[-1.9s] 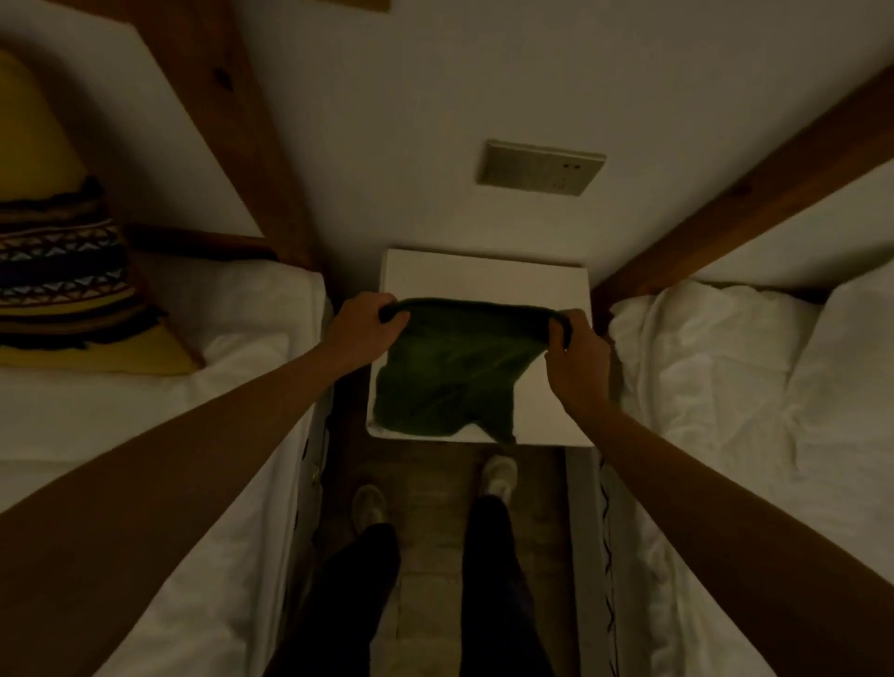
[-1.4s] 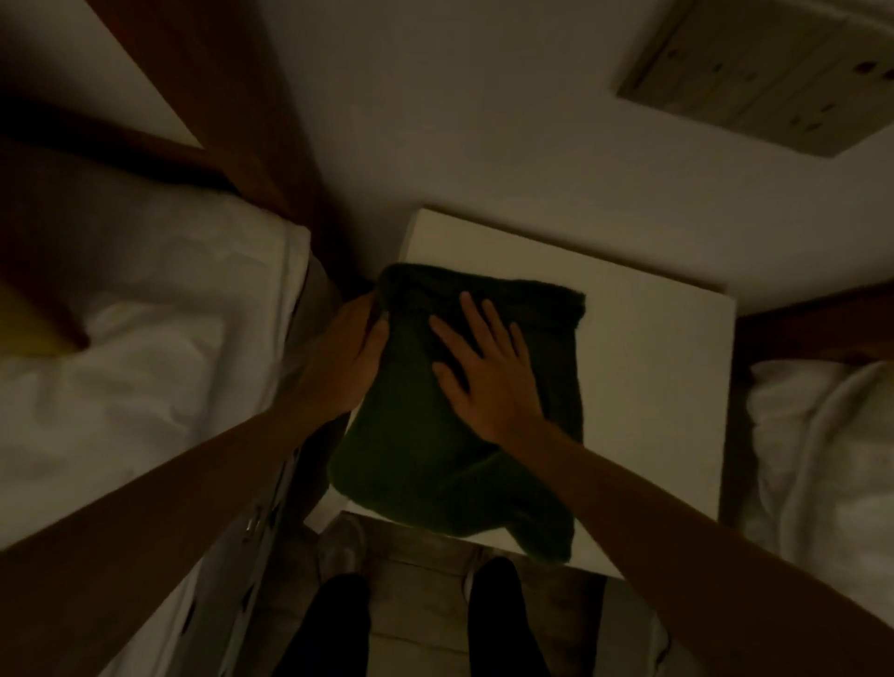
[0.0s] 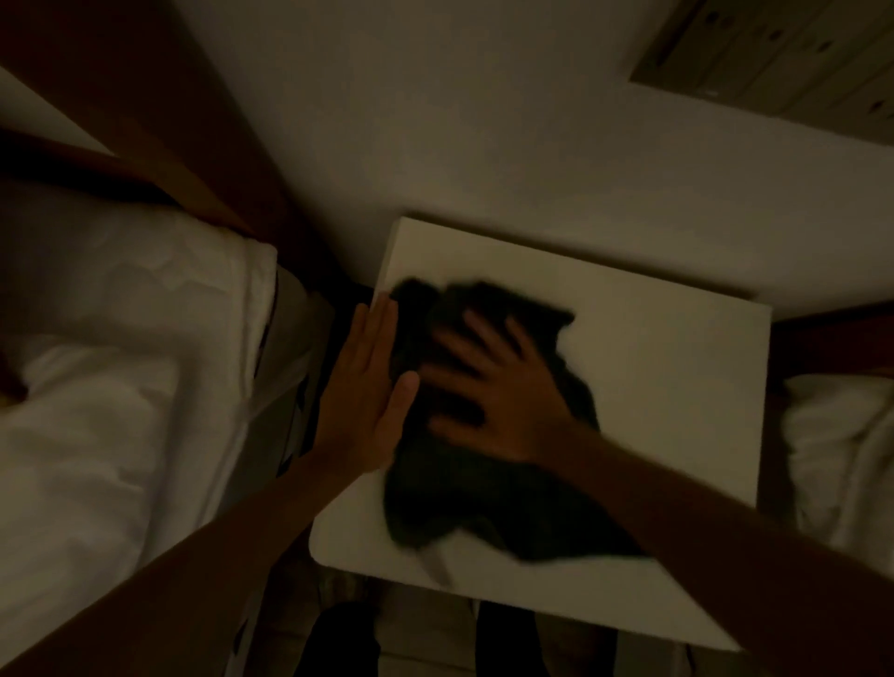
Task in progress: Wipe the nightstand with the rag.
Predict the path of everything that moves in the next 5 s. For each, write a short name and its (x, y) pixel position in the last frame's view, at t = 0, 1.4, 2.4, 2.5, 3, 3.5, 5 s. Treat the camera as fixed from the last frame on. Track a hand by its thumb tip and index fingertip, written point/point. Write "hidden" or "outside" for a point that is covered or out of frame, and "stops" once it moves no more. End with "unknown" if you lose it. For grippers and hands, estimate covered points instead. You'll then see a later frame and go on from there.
dark green rag: (482, 454) (585, 453) (643, 514) (640, 493) (682, 370) (672, 557) (310, 601)
left hand: (410, 364)/(384, 304) (464, 377)/(453, 319) (523, 384)/(521, 326) (522, 384)/(521, 325) (519, 384)/(520, 326) (531, 451)/(539, 391) (215, 675)/(319, 580)
right hand: (435, 410)/(425, 358) (501, 535)/(503, 461) (579, 584)/(573, 517) (588, 562)/(578, 495) (687, 371)/(716, 338) (600, 590)/(633, 549) (429, 575)/(407, 522)

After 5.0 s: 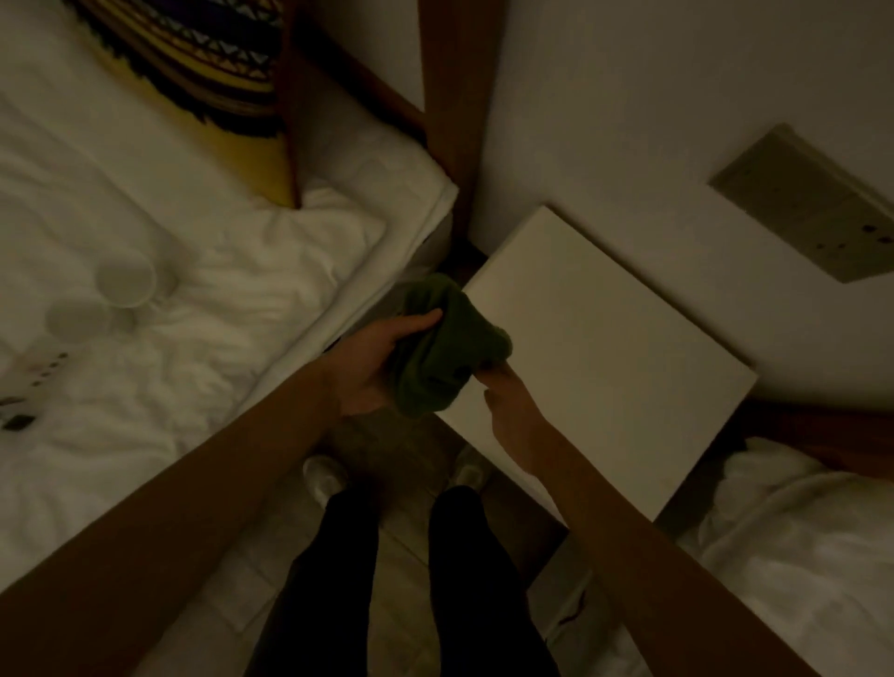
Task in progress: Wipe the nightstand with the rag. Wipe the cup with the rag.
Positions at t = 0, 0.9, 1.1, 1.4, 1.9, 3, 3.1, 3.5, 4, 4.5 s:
dark green rag: (444, 345) (300, 360) (302, 367) (312, 375) (287, 334) (263, 331) (259, 340) (256, 344) (253, 323) (220, 285)
white cup: (131, 283) (131, 283) (131, 283) (131, 283) (131, 283) (131, 283) (131, 283) (131, 283) (131, 283) (122, 252)
left hand: (443, 317)/(469, 324) (201, 357)/(178, 320) (235, 405)/(235, 362) (221, 375)/(219, 367) (210, 323)/(221, 336) (230, 324)/(237, 306) (217, 326)/(228, 309) (234, 347)/(239, 341) (132, 299)/(93, 275) (157, 276)/(92, 231)
right hand: (488, 376)/(481, 357) (380, 344)/(377, 304) (369, 371)/(368, 319) (391, 347)/(395, 339) (355, 275)/(353, 287) (314, 289)/(299, 322) (307, 312)/(291, 335) (245, 318)/(249, 327) (246, 314)/(255, 307) (204, 273)/(222, 266)

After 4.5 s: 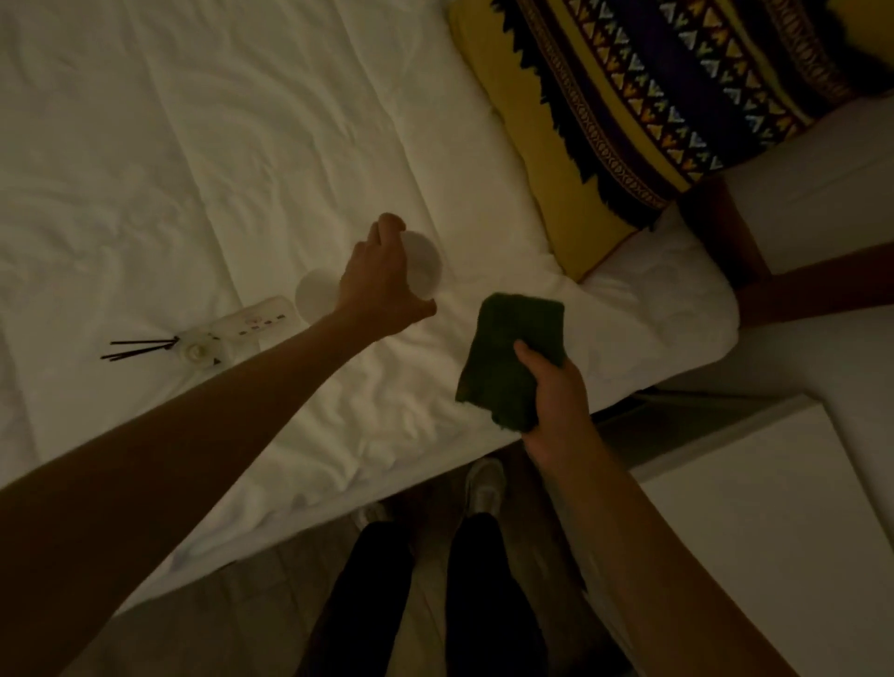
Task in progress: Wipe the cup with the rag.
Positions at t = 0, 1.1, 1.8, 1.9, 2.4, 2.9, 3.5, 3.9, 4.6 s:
dark green rag: (510, 356) (695, 182) hidden hidden hidden hidden hidden hidden hidden
white cup: (416, 262) (466, 146) hidden hidden hidden hidden hidden hidden hidden

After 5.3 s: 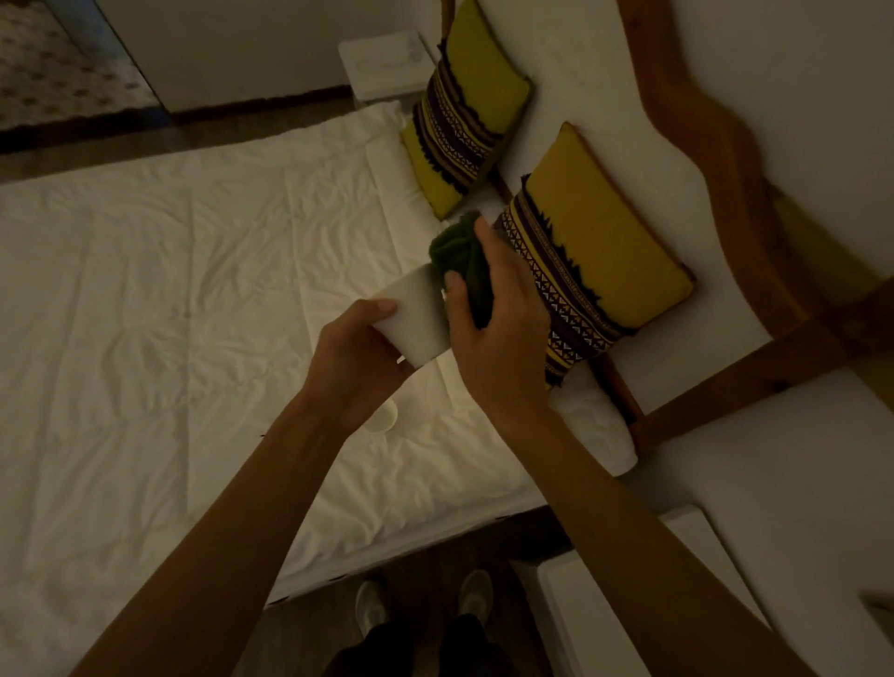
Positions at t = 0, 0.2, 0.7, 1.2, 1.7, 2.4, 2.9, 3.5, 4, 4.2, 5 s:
dark green rag: (464, 265) (439, 293) (452, 316) (402, 303) (409, 307) (455, 425) (494, 400) (489, 437) (467, 414) (464, 415) (438, 427)
white cup: (415, 315) (400, 328) (388, 332) (357, 332) (364, 345) (429, 379) (438, 398) (438, 404) (432, 401) (431, 402) (419, 398)
left hand: (405, 311)/(422, 293) (398, 297)/(427, 283) (374, 301)/(405, 314) (375, 310)/(414, 315) (365, 326)/(406, 320) (406, 398)/(429, 362) (466, 435)/(428, 392) (460, 419)/(426, 399) (452, 420)/(418, 401) (450, 426)/(419, 406) (399, 423)/(363, 402)
right hand: (457, 273)/(486, 223) (432, 308)/(454, 256) (447, 302)/(473, 265) (386, 348)/(397, 299) (411, 336)/(431, 291) (449, 340)/(423, 370) (523, 376)/(502, 387) (509, 407)/(498, 407) (482, 386)/(475, 387) (480, 385)/(472, 387) (454, 395)/(443, 399)

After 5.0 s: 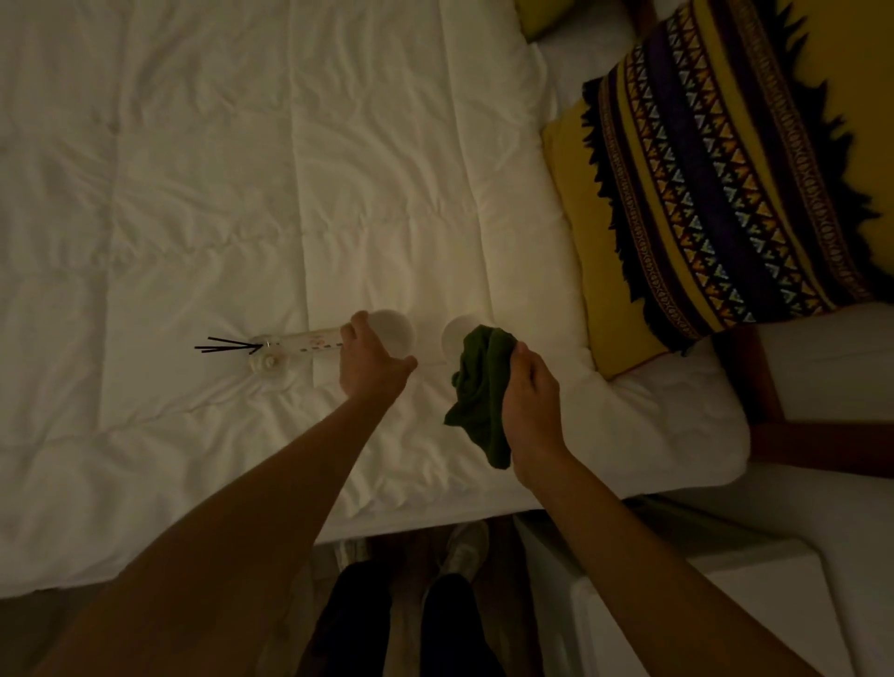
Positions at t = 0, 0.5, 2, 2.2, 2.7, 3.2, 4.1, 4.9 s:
dark green rag: (483, 391) (451, 315) (715, 483) (656, 595) (611, 440) (625, 501) (637, 395) (782, 335)
white cup: (388, 335) (374, 322) (610, 396) (647, 455) (540, 340) (565, 380) (479, 328) (527, 333)
left hand: (417, 360)/(366, 318) (403, 351)/(332, 274) (768, 487)/(621, 295) (773, 544)/(689, 335) (654, 360)/(537, 256) (643, 419)/(580, 309) (521, 408)/(481, 237) (561, 363)/(510, 252)
right hand: (521, 344)/(499, 345) (463, 310)/(485, 270) (870, 342)/(795, 230) (789, 316)/(637, 322) (669, 363)/(686, 265) (730, 329)/(637, 282) (614, 384)/(697, 230) (687, 405)/outside

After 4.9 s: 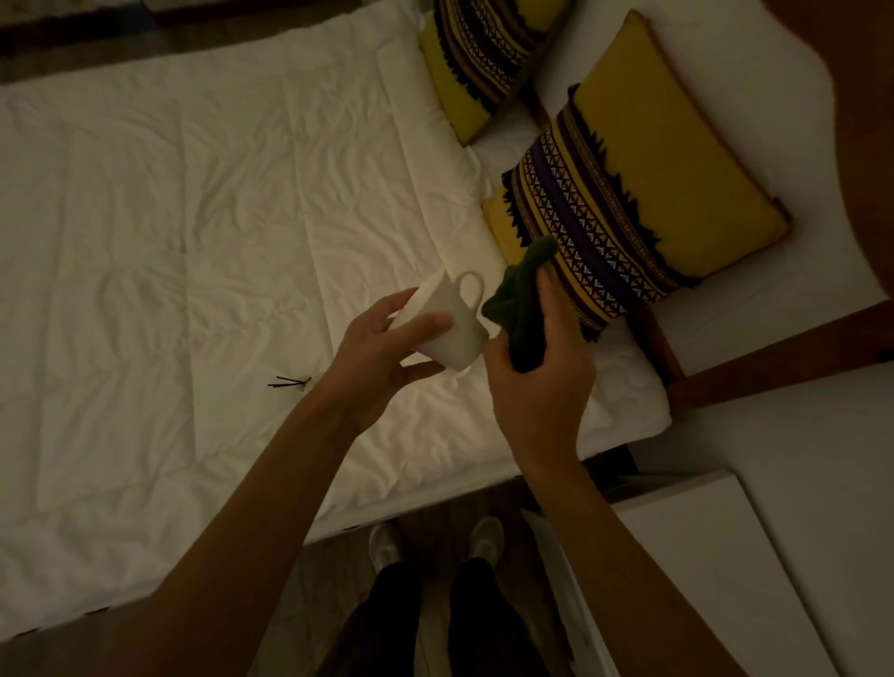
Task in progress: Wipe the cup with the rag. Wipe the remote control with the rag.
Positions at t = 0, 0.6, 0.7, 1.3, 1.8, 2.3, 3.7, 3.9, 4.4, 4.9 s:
dark green rag: (520, 304) (463, 338) (465, 329) (456, 388) (491, 401) (480, 388) (414, 388) (409, 392) (423, 386) (398, 313)
white cup: (444, 320) (411, 289) (416, 283) (437, 306) (402, 326) (401, 363) (389, 361) (389, 361) (389, 361) hidden
white remote control: (337, 375) (337, 375) (337, 375) (337, 375) (337, 375) (337, 375) (337, 375) (337, 375) (346, 361) (352, 342)
left hand: (446, 321)/(437, 292) (409, 291)/(420, 303) (423, 291)/(430, 305) (449, 313)/(425, 282) (437, 349)/(396, 300) (402, 395)/(397, 339) (357, 412)/(352, 376) (360, 394)/(355, 351) (358, 373)/(363, 355) (369, 313)/(369, 318)
right hand: (499, 333)/(544, 275) (456, 357)/(428, 331) (454, 347)/(428, 316) (472, 358)/(476, 308) (498, 389)/(491, 351) (475, 379)/(469, 348) (408, 380)/(401, 354) (403, 384)/(398, 360) (419, 372)/(418, 348) (390, 323)/(399, 274)

